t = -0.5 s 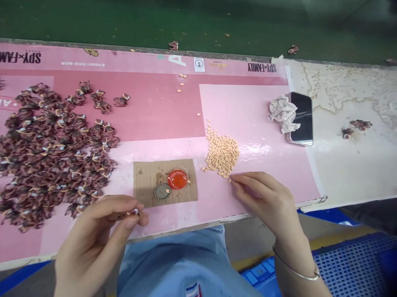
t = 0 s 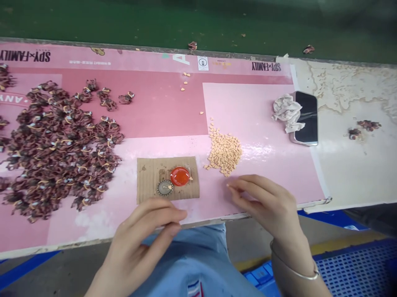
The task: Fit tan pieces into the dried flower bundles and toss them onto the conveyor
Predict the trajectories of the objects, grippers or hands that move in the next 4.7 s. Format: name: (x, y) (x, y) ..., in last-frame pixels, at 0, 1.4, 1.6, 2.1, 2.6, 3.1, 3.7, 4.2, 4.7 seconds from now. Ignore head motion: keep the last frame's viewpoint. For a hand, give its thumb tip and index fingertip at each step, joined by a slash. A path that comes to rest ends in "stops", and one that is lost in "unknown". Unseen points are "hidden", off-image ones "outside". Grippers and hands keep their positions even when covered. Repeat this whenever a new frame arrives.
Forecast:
dark maroon flower bundle: hidden (167, 204) (170, 207) (177, 212) (168, 203) (147, 11) (176, 17) stops
small tan piece: (228, 186) (191, 178) (191, 179) (173, 211) (168, 199) hidden hidden hidden hidden
left hand: (170, 216)/(185, 218) (149, 210)/(152, 214) (154, 212)/(153, 216) (162, 225)/(170, 229) (151, 214)/(160, 208) (133, 2)/(132, 39) (134, 95)/(130, 92) (127, 117)/(122, 114) (96, 127)/(102, 126)
right hand: (231, 185)/(230, 191) (197, 178)/(191, 186) (198, 181)/(190, 189) (177, 205)/(172, 216) (185, 212)/(167, 200) (259, 177)/(257, 168) (284, 169)/(279, 169) (246, 167)/(242, 165) (244, 164)/(239, 167)

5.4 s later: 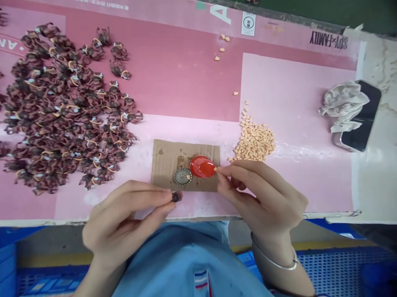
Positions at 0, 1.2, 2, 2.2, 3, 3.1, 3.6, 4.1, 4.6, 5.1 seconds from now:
dark maroon flower bundle: (176, 196) (185, 197) (174, 154) (153, 6) outside stops
dark maroon flower bundle: (119, 51) (119, 51) (119, 51) (117, 49) (112, 41) (107, 39) hidden (120, 198) (159, 202) (193, 205)
small tan piece: (216, 169) (198, 201) hidden hidden hidden hidden hidden hidden hidden hidden
small tan piece: hidden hidden hidden hidden hidden hidden hidden hidden (208, 210) (216, 180)
left hand: (165, 196)/(174, 193) (185, 205)/(185, 218) (161, 154)/(169, 154) (154, 16)/outside (121, 54)/(121, 58) (127, 55)/(121, 57) (112, 115)/(118, 102) (144, 192)/(146, 167) (198, 205)/(205, 219) (189, 204)/(196, 206)
right hand: (225, 169)/(219, 176) (208, 191)/(204, 209) (249, 201)/(236, 183) (282, 197)/(269, 189) (301, 177)/(297, 174) (294, 174)/(283, 172) (269, 166)/(264, 166) (270, 165)/(265, 170) (214, 204)/(211, 214) (223, 179)/(216, 189)

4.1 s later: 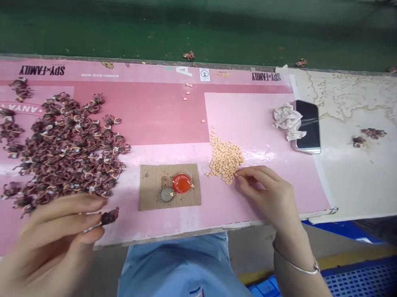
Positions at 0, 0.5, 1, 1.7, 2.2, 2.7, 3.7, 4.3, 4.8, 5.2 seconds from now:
dark maroon flower bundle: (109, 217) (137, 217) (162, 217) (154, 215) (159, 225) (159, 201) (177, 55) stops
dark maroon flower bundle: (97, 101) (97, 101) (97, 101) (97, 101) (97, 101) (97, 101) (88, 100) hidden hidden hidden
small tan piece: hidden (183, 221) (190, 194) (192, 187) (176, 227) (172, 204) hidden hidden hidden hidden
left hand: (133, 212)/(133, 190) (175, 218)/(180, 229) (168, 218)/(171, 219) (165, 222)/(160, 216) (167, 224)/(169, 212) (167, 206)/(168, 205) (103, 107)/(102, 104) (84, 136)/(96, 132) unknown
right hand: (241, 176)/(237, 181) (188, 215)/(183, 224) (196, 193)/(187, 202) (196, 186)/(189, 193) (178, 215)/(177, 228) (199, 217)/(182, 194) (256, 186)/(251, 177) (239, 178)/(235, 177) (238, 177)/(231, 180) (189, 217)/(186, 225)

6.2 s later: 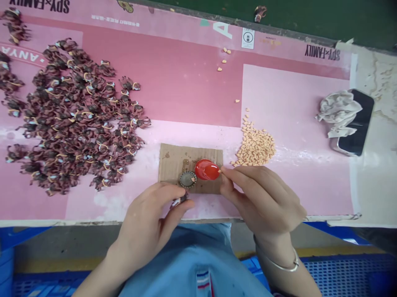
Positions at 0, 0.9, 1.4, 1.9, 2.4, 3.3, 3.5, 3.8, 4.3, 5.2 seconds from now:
dark maroon flower bundle: (180, 200) (192, 198) (188, 197) (184, 117) outside outside stops
small tan piece: (220, 171) (199, 198) (194, 198) hidden hidden hidden hidden hidden hidden hidden
small tan piece: hidden hidden hidden hidden hidden (266, 178) (261, 185) (207, 215) (206, 216) (217, 173)
left hand: (189, 199)/(186, 191) (178, 211)/(191, 207) (183, 210)/(196, 212) (191, 195)/(202, 192) outside unknown
right hand: (227, 171)/(221, 175) (207, 193)/(202, 203) (203, 200)/(192, 202) unknown

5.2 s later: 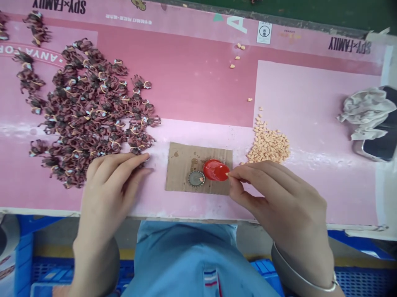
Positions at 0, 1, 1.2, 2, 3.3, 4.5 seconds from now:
dark maroon flower bundle: hidden (132, 168) (134, 171) (201, 229) outside outside
small tan piece: (227, 174) (247, 182) (252, 186) hidden hidden hidden
left hand: (142, 168)/(151, 156) (136, 171)/(147, 154) (135, 170)/(150, 163) (207, 215)/(191, 214) outside unknown
right hand: (237, 173)/(230, 186) (251, 182)/(253, 193) (256, 184)/(258, 197) unknown

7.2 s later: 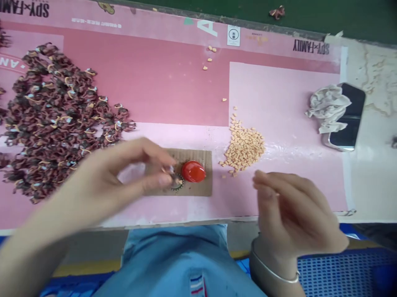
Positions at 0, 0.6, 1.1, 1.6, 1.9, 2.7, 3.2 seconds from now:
dark maroon flower bundle: (172, 176) (165, 67) outside stops
dark maroon flower bundle: hidden hidden hidden hidden hidden (114, 168) (160, 202)
small tan piece: hidden hidden hidden (209, 181) (204, 176) (207, 176) (195, 214)
right hand: (253, 184)/(246, 177) (235, 172)/(236, 175) (240, 171)/(234, 177) (220, 176)/(217, 188) (215, 172)/(210, 183) (215, 174)/(212, 183) (201, 200)/(199, 218)

